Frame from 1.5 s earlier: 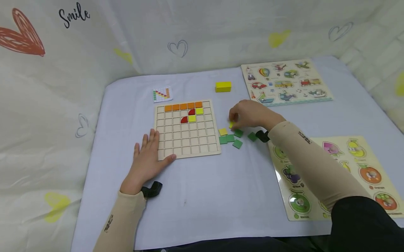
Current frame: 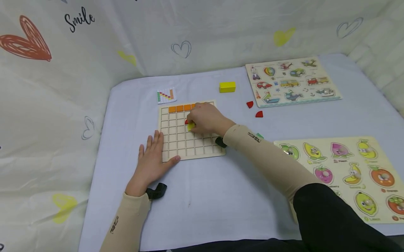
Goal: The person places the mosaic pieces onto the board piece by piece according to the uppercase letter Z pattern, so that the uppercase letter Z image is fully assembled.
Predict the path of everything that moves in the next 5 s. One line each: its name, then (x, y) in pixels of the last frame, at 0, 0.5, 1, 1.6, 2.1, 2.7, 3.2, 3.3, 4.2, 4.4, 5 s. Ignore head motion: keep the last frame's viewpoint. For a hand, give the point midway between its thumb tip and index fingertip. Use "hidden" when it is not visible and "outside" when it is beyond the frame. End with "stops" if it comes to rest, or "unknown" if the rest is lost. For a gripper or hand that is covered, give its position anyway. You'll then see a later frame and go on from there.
red quarter-circle tile: (250, 104) (250, 104) (250, 104) (249, 102) (248, 104) (244, 106) (222, 109) (214, 111) (181, 128) stops
right hand: (197, 128) (195, 129) (208, 120) (250, 105) (247, 105) (249, 108) (227, 111) (219, 113) (186, 130) (186, 130) (218, 123)

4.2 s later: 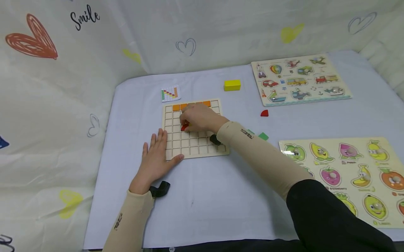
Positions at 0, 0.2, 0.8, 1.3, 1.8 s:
right hand: (190, 129) (190, 128) (222, 122) (234, 131) (240, 131)

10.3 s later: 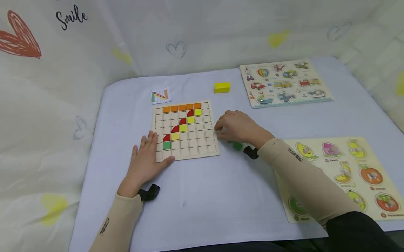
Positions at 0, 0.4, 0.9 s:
green square tile: hidden (232, 136) (221, 135)
right hand: (223, 135) (235, 141) (225, 138)

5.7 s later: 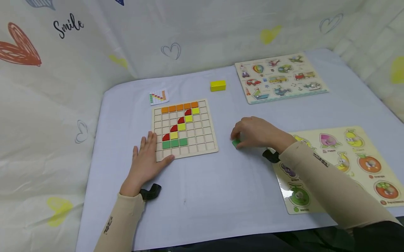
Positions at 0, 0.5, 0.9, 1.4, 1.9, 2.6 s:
green square tile: (236, 143) (225, 139) (201, 139) (191, 140) stops
right hand: (241, 145) (231, 141) (206, 141) (196, 142) (222, 136) (256, 136)

